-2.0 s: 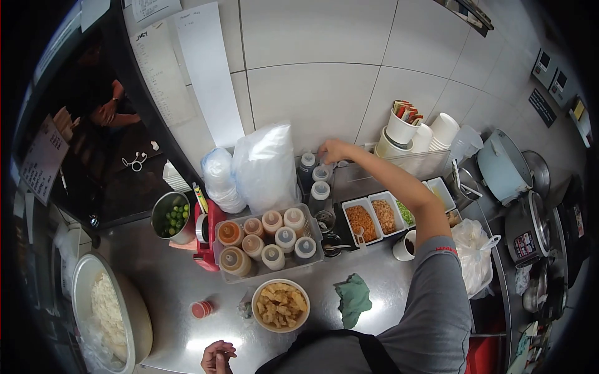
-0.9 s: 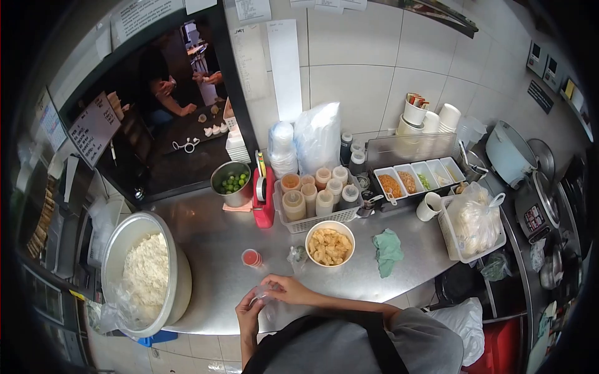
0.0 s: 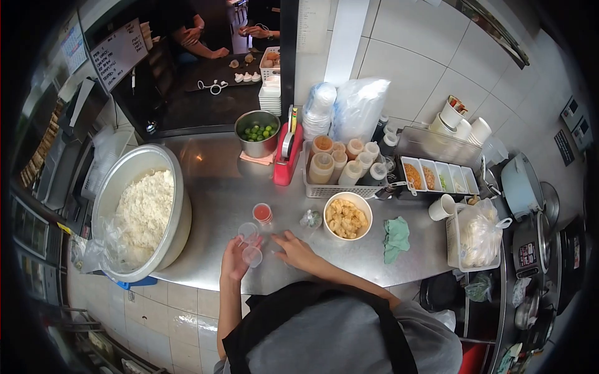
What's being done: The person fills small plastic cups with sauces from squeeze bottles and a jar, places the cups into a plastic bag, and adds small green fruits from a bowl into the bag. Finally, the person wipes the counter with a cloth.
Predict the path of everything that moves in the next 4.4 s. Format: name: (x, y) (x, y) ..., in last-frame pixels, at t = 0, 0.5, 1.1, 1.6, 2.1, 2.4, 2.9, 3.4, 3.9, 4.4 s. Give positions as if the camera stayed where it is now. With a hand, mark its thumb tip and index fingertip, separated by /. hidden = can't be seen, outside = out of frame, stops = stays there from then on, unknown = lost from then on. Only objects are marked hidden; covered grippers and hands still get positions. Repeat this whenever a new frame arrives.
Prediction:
clear plastic cup for brown sauce: (251, 254) (255, 228) (236, 214) (244, 217) (251, 214) (256, 215) (268, 228) (269, 238) (262, 246) (255, 242)
squeeze bottle of brown sauce: (321, 167) (321, 165) (269, 188) (265, 198) (279, 192) (307, 159) (321, 168) stops
left hand: (237, 237)/(246, 234) (244, 227)/(252, 228) (246, 220)/(228, 205) (254, 223)/(237, 209) (261, 222)/(244, 208) (266, 224)/(250, 206) (275, 240)/(257, 209) (230, 234)/(245, 232) (256, 237)/(260, 243) (252, 235)/(253, 240)
right hand: (278, 253)/(275, 235) (313, 178)/(323, 148) (284, 192)/(267, 169) (271, 188)/(261, 184) (289, 186)/(275, 179) (303, 175)/(310, 147) (286, 199)/(293, 181) (277, 227)/(275, 237) (265, 238)/(263, 242) (257, 241)/(255, 240)

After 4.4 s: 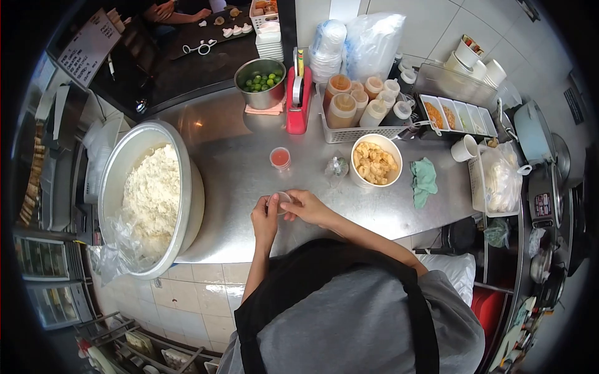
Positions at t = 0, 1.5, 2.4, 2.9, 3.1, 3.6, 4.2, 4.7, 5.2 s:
clear plastic cup for brown sauce: (280, 202) (272, 190) stops
clear plastic cup for dark chili sauce: hidden (413, 147) (415, 129) (430, 112) (431, 110) (434, 102) (431, 115) (427, 118) (425, 115)
small white plastic spoon: hidden (425, 123) (419, 116) (421, 113) (422, 115) (456, 96) (454, 113) (426, 117) (420, 116)
left hand: (276, 195)/(277, 200) (432, 157)/(421, 142) (427, 141)/(419, 118) (433, 123)/(430, 85) (434, 121)/(432, 81) (439, 116)/(429, 76) (434, 123)/(430, 85) (431, 128)/(424, 89) (429, 124)/(422, 87)
right hand: (282, 201)/(279, 200) (430, 122)/(428, 119) (423, 111)/(421, 108) (429, 109)/(425, 106) (429, 111)/(426, 108) (463, 92)/(461, 85) (460, 114)/(460, 108) (429, 115)/(427, 111) (428, 111)/(425, 109)

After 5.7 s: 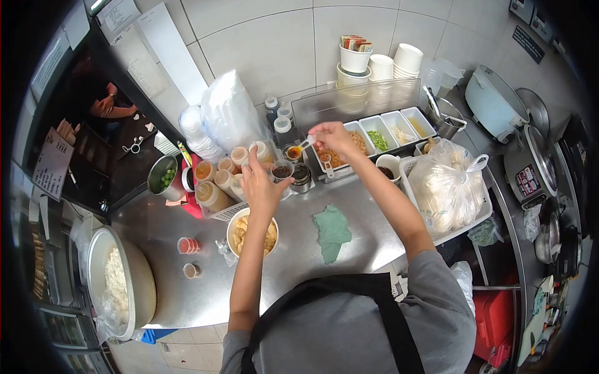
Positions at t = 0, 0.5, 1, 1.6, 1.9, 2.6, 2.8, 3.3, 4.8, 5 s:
clear plastic cup for dark chili sauce: (282, 172) (280, 167) (263, 198) (194, 291) (182, 293) (178, 293) (183, 291) (177, 290) (178, 274) (184, 269)
small white plastic spoon: (301, 147) (292, 150) (298, 173) hidden hidden hidden hidden hidden hidden hidden
left hand: (288, 181)/(255, 147) (289, 174)/(251, 145) (281, 206)/(233, 172) (210, 294)/(177, 265) (172, 291)/(189, 286) (182, 287)/(188, 285) (187, 286)/(192, 284) (183, 286)/(189, 279) (181, 270)/(182, 265) (186, 264)/(189, 259)
right hand: (314, 136)/(310, 134) (307, 142)/(303, 137) (303, 164)/(297, 160) (214, 277)/(214, 276) (192, 285)/(194, 285) (185, 288)/(186, 284) (190, 286)/(192, 283) (186, 283)/(186, 279) (169, 259)/(167, 242) (157, 203)/(153, 189)

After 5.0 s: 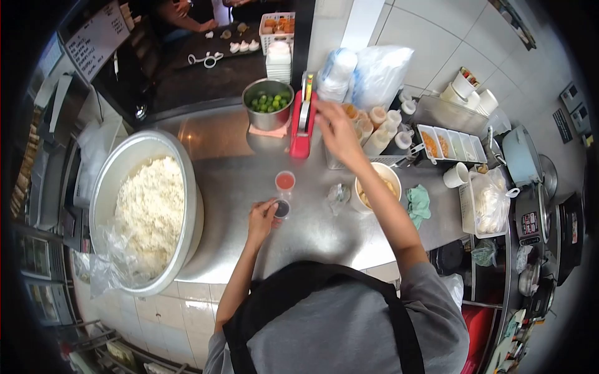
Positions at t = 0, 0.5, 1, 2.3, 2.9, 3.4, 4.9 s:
small clear plastic bag: hidden hidden hidden (348, 61) (350, 47) (256, 190) (254, 231)
left hand: (275, 204)/(276, 200) (262, 210)/(257, 199) (259, 214)/(259, 207) unknown
right hand: (317, 119)/(316, 102) (349, 46)/(350, 50) (346, 67)/(340, 50) (341, 52)/(354, 55) (358, 33)/(364, 37) (287, 239)/(261, 234) (287, 182)/(283, 180)

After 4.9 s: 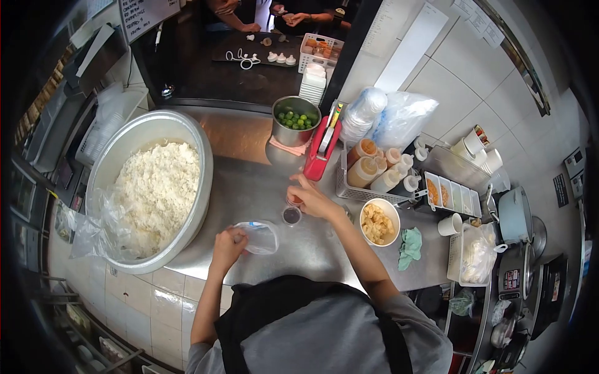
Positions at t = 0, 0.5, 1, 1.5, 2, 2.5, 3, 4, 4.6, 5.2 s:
clear plastic cup for dark chili sauce: (292, 216) (292, 216) (292, 216) (292, 216) (292, 216) (290, 216) (288, 217) (239, 242) stops
lidded cup of red sauce: (294, 197) (259, 233) (261, 242) (260, 239) (261, 238) hidden hidden hidden hidden hidden
lidded cup of red sauce: hidden (292, 197) (292, 197) (292, 197) (294, 197) (262, 236) (260, 235) hidden hidden hidden
small clear plastic bag: (256, 237) (256, 242) (258, 245) (253, 244) (257, 241) (259, 240) (253, 238) (240, 240) stops
left hand: (245, 238)/(245, 239) (247, 248)/(251, 228) (252, 253)/(255, 232) (240, 250)/(242, 235) (243, 251)/(243, 233) (247, 249)/(250, 222) (240, 252)/(239, 229) (237, 256)/(236, 233) (236, 257)/(235, 233) (233, 257)/(234, 228)
right hand: (299, 199)/(297, 196) (269, 243)/(265, 232) (266, 245)/(265, 236) (263, 242)/(256, 237) (301, 192)/(302, 189) (263, 230)/(263, 229) (294, 227)/(288, 216) (247, 251)/(237, 241) (254, 252)/(241, 243) (254, 245)/(244, 242)

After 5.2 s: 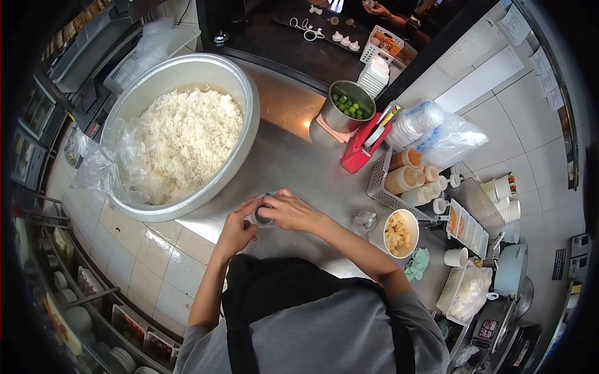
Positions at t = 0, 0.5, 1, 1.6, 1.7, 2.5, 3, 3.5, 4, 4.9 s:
clear plastic cup for dark chili sauce: (264, 214) (266, 217) (268, 216) (272, 215) (272, 216) (271, 215) (272, 212) (275, 209) hidden hidden
small clear plastic bag: (263, 211) (266, 209) (277, 196) (278, 200) (276, 198) (274, 204) (274, 203) (289, 199) (281, 195) (344, 218)
left hand: (252, 228)/(262, 198) (254, 218)/(260, 201) (267, 219)/(278, 198) (268, 221)/(275, 198) (266, 221)/(272, 196) (265, 221)/(269, 198) (268, 222)/(273, 196) (271, 217)/(279, 192) (274, 215)/(278, 194) (337, 222)/(342, 214)
right hand: (275, 221)/(267, 215) (275, 214)/(269, 213) (278, 218)/(270, 214) (289, 210)/(284, 203) (283, 208)/(280, 201) (278, 213)/(278, 202) (279, 203)/(280, 200) (305, 199)/(300, 195) (288, 195)/(286, 190) (510, 194)/(513, 187)

